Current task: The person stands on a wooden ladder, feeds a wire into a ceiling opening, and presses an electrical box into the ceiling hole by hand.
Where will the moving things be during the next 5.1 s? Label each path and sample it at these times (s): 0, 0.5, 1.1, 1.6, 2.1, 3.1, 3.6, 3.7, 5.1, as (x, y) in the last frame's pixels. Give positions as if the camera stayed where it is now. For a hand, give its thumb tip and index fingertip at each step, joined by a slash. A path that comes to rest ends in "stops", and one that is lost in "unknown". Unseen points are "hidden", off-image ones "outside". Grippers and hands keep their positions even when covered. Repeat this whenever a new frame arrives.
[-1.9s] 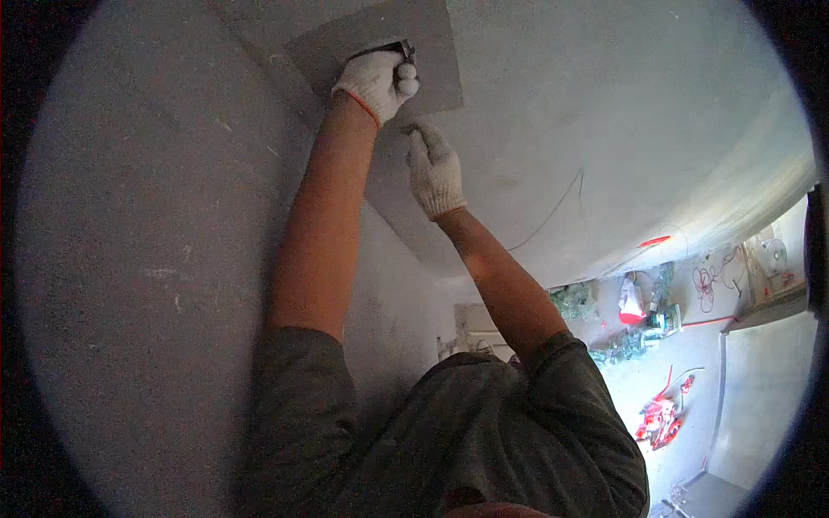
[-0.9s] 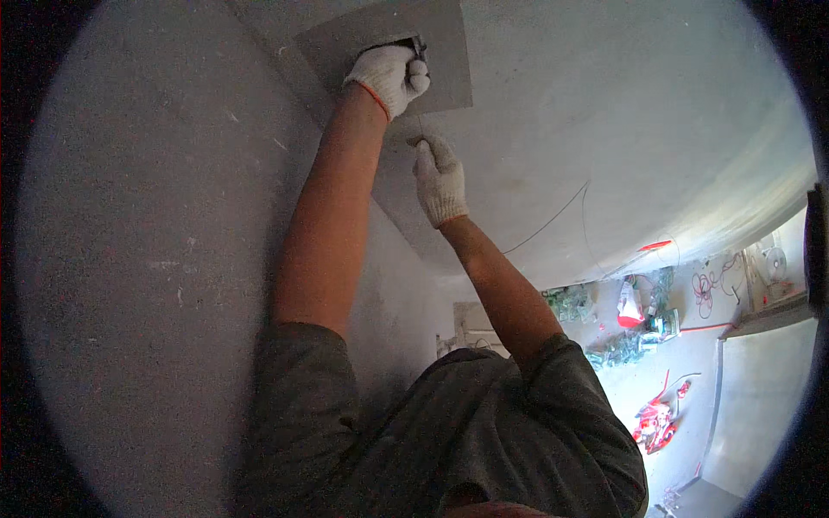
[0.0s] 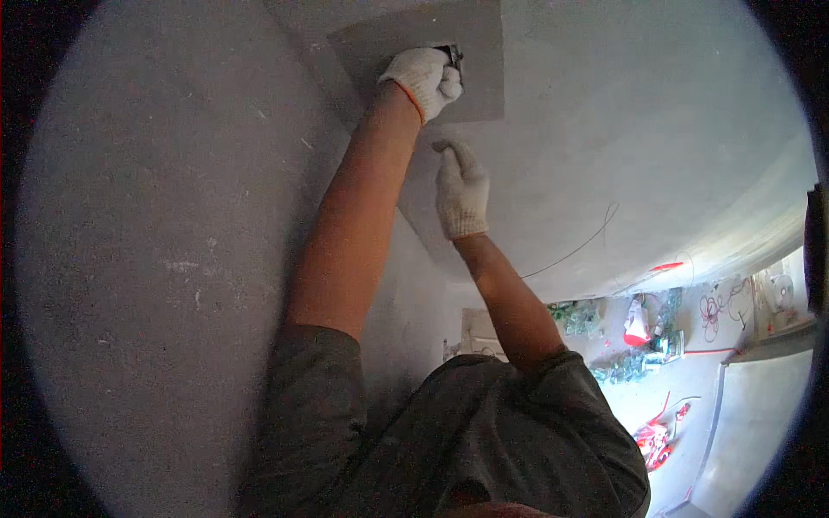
thin steel fish wire: (531, 275) (570, 258) (539, 284) (497, 270) (488, 273) (483, 283) (495, 271) (496, 270) (487, 273)
left hand: (441, 59)/(434, 60) (443, 56)/(430, 57) (430, 126)/(430, 117) (417, 124)/(419, 111) (420, 128)/(411, 112) (422, 126)/(418, 111) (430, 118)/(427, 115) (431, 117)/(429, 114) (432, 126)/(427, 113)
right hand: (445, 157)/(441, 146) (490, 208)/(484, 198) (452, 235)/(447, 226) (432, 91)/(424, 79) (431, 88)/(434, 85) (443, 87)/(439, 86) (432, 82)/(434, 78) stops

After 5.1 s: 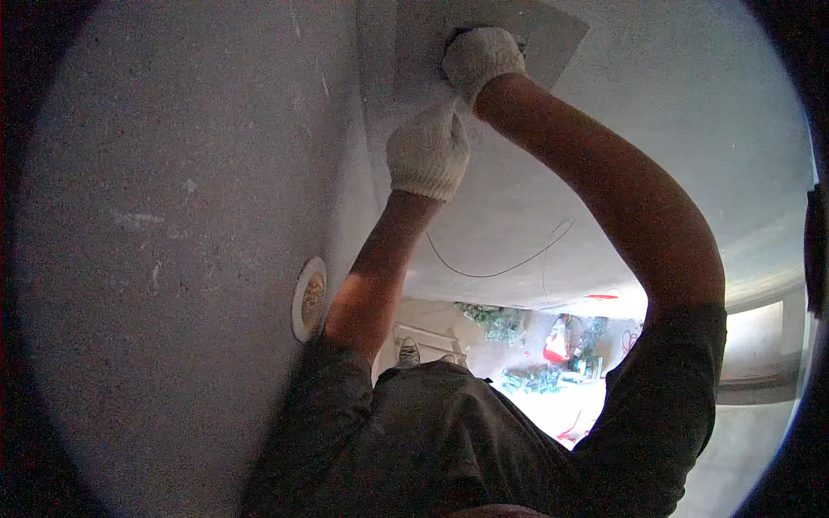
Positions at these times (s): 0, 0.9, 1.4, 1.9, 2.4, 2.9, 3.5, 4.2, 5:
thin steel fish wire: (462, 273) (462, 265) (437, 240) (516, 302) (493, 319) (480, 312) (461, 320) (477, 217) (449, 206)
left hand: (453, 114)/(451, 100) (459, 105)/(455, 84) (439, 106)/(431, 95) (451, 90)/(455, 85) (449, 158)/(450, 152) (443, 209)/(446, 204) (474, 210)/(478, 211) (461, 230)/(462, 229) (410, 245)/(410, 238)
right hand: (463, 72)/(464, 66) (477, 108)/(473, 78) (492, 350)/(489, 336) (539, 453)/(544, 448) (500, 340)/(495, 333) (499, 372)/(497, 366) (462, 371)/(456, 371) (598, 306)/(589, 290) (491, 290)/(490, 273)

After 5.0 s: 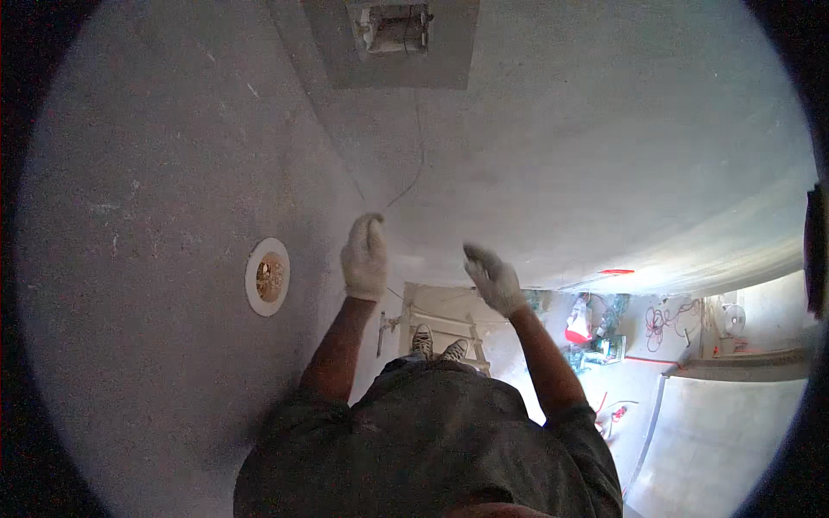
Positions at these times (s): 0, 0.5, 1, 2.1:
thin steel fish wire: (412, 181) (431, 221) (439, 206) (518, 228)
left hand: (375, 222)/(378, 216) (426, 257)/(432, 254) (399, 88)/(408, 73) (419, 25)/(412, 26)
right hand: (471, 264)/(472, 247) (396, 102)/(374, 102) (427, 96)/(418, 82) (414, 96)/(409, 83)

